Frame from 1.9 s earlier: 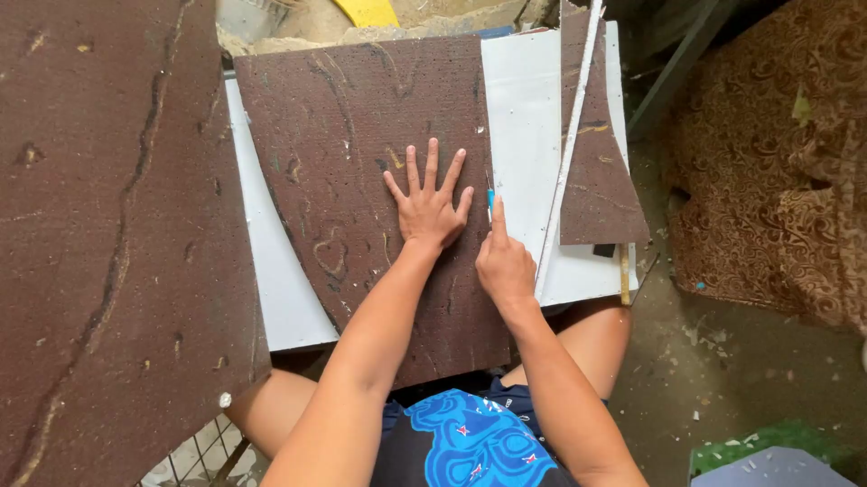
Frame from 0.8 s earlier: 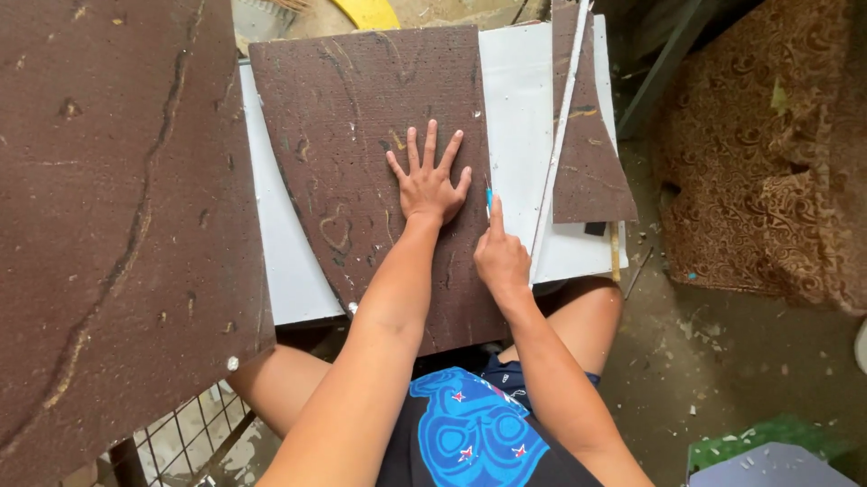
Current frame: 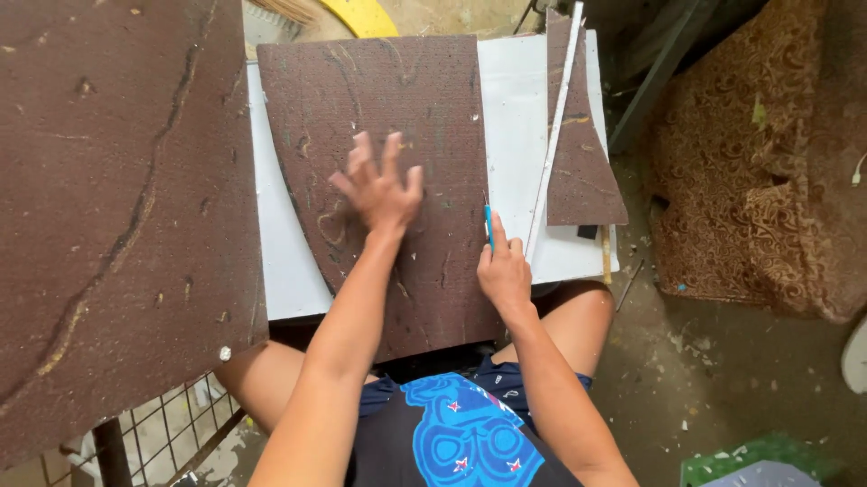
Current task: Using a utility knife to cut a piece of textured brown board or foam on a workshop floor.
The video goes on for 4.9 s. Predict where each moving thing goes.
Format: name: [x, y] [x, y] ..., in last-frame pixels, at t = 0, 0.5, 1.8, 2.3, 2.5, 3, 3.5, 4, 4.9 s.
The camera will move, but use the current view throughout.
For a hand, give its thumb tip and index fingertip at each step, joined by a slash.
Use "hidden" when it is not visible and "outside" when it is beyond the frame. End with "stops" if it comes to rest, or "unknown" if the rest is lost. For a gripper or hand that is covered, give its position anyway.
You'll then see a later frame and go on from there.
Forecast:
brown textured board with one curved edge: [387, 187] [384, 180] [381, 168] [380, 168] [380, 168] [381, 169] [382, 172] [382, 170] [376, 138]
blue utility knife: [488, 221] [482, 202] [477, 193] [479, 203] [480, 207] [483, 224] [486, 242] [489, 256] [483, 213]
left hand: [414, 166]/[393, 132] [350, 193]/[323, 172] [454, 212]/[445, 176] unknown
right hand: [486, 250]/[493, 214] [484, 227]/[488, 193] [479, 219]/[482, 187] [482, 231]/[485, 200] [482, 235]/[485, 204] [484, 252]/[487, 220] [487, 269]/[489, 237] [489, 282]/[494, 250] [487, 240]/[488, 206]

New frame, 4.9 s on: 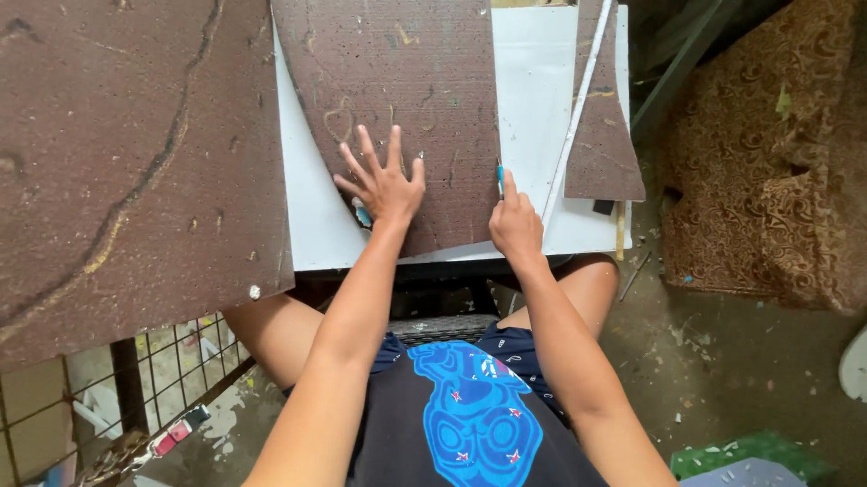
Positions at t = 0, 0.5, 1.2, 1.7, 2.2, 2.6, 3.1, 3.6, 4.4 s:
brown textured board with one curved edge: [400, 92] [397, 88] [394, 89] [395, 91] [395, 91] [397, 91] [397, 93] [399, 100] [398, 149]
blue utility knife: [500, 177] [497, 172] [496, 174] [498, 187] [500, 204] [504, 226] [513, 266] [527, 171] [513, 207]
left hand: [417, 163]/[396, 131] [469, 179]/[463, 145] [475, 186]/[467, 152] [475, 185]/[466, 151] [476, 185]/[466, 151] [476, 185]/[466, 150] [476, 184]/[467, 150] [476, 217]/[467, 181] [398, 241]/[366, 207]
right hand: [502, 204]/[505, 171] [499, 196]/[502, 163] [498, 200]/[501, 170] [500, 215]/[504, 184] [503, 231]/[506, 200] [507, 254]/[510, 222] [513, 293]/[517, 256] [521, 190]/[527, 174] [506, 225]/[514, 207]

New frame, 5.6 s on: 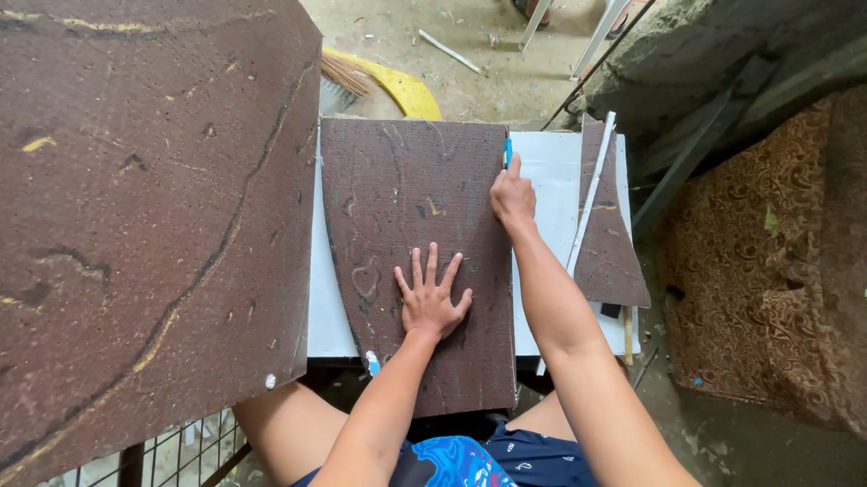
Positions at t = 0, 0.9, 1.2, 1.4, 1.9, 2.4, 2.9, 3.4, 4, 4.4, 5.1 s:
blue utility knife: [508, 150] [506, 151] [505, 147] [506, 153] [505, 162] [505, 167] [505, 179] [506, 195] [507, 208] [507, 217] [509, 237]
right hand: [505, 172]/[515, 155] [505, 170]/[514, 155] [506, 168]/[512, 156] [506, 172]/[511, 163] [506, 180]/[510, 176] [505, 186]/[509, 184] [506, 199]/[510, 194] [506, 213]/[510, 207] [507, 226]/[512, 218] [507, 239]/[512, 230] [507, 257]/[512, 249]

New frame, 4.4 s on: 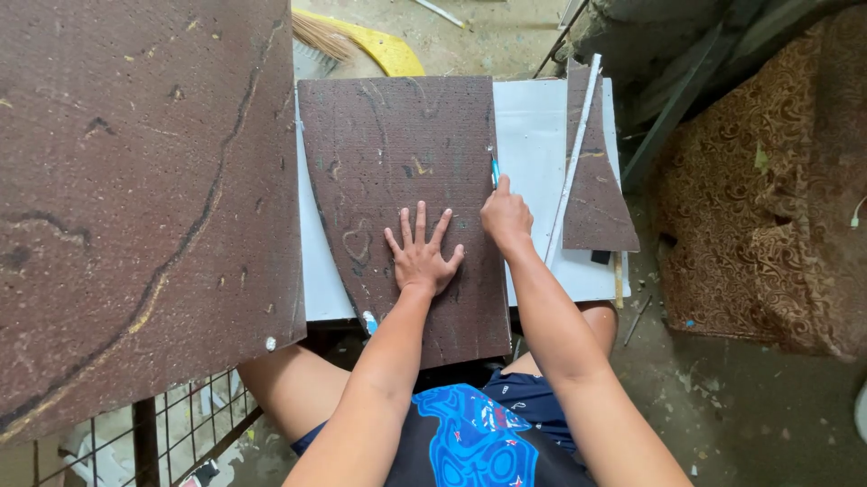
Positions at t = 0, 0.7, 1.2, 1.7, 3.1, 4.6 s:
blue utility knife: [494, 172] [497, 192] [498, 206] [500, 223] [494, 103] [493, 104]
right hand: [496, 194]/[501, 185] [496, 212]/[502, 204] [498, 227]/[504, 218] [501, 245]/[507, 235] [493, 125]/[502, 105] [491, 124]/[499, 105]

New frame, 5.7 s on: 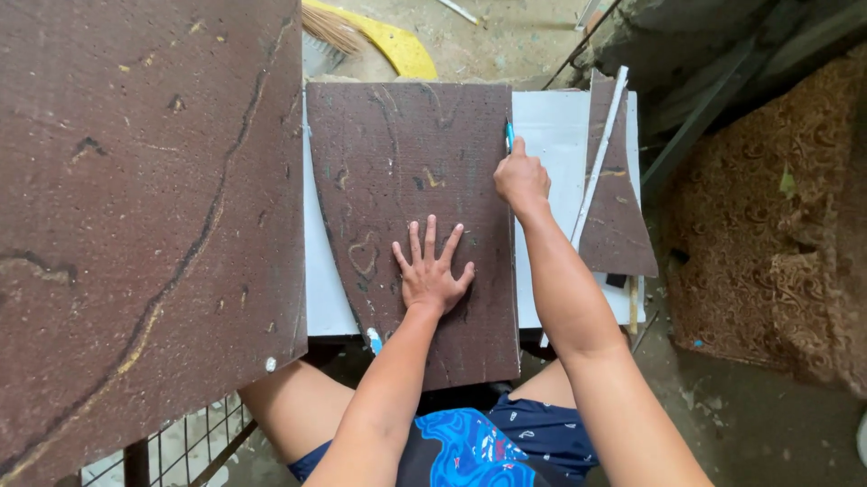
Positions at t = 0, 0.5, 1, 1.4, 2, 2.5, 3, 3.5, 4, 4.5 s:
brown textured board with one curved edge: [420, 225] [419, 225] [417, 224] [417, 234] [428, 181] [428, 185] [416, 170] stops
blue utility knife: [509, 135] [511, 203] [518, 278] [535, 302] [548, 248] [542, 239] [520, 241] [517, 237] [526, 324] [553, 260]
left hand: [472, 267]/[460, 228] [471, 268]/[460, 229] [471, 270]/[460, 231] [417, 266]/[406, 236] [401, 247]/[386, 221] [470, 353]/[461, 283] [470, 327]/[460, 264] [472, 327]/[459, 263] [471, 325]/[459, 262] [471, 325]/[477, 286]
right hand: [511, 159]/[515, 147] [514, 227]/[516, 214] [516, 304]/[523, 284] [532, 326]/[534, 311] [543, 270]/[545, 255] [539, 259]/[545, 244] [517, 260]/[523, 242] [516, 258]/[521, 244] [524, 349]/[533, 335] [537, 278]/[546, 288]

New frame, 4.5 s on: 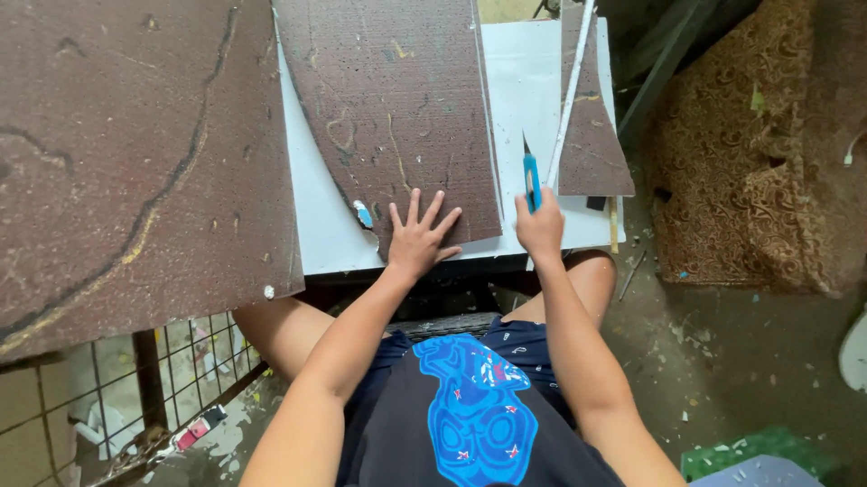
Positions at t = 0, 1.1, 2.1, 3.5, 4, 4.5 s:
brown textured board with one curved edge: [394, 97] [408, 100] [406, 104] [401, 143] [399, 161] [399, 151]
blue utility knife: [531, 177] [660, 111] [588, 182] [511, 203] [512, 216] [482, 77]
thin brown board strip: [486, 89] [624, 82] [599, 85] [597, 99] stops
left hand: [458, 252]/[461, 212] [452, 257]/[456, 225] [387, 210]/[358, 179] [394, 257]/[370, 233] [419, 232]/[403, 198] [454, 187]/[442, 153]
right hand: [517, 197]/[527, 206] [648, 137]/[654, 139] [566, 202]/[582, 201] [497, 226]/[502, 224] [507, 239]/[511, 237] [478, 106]/[487, 82]

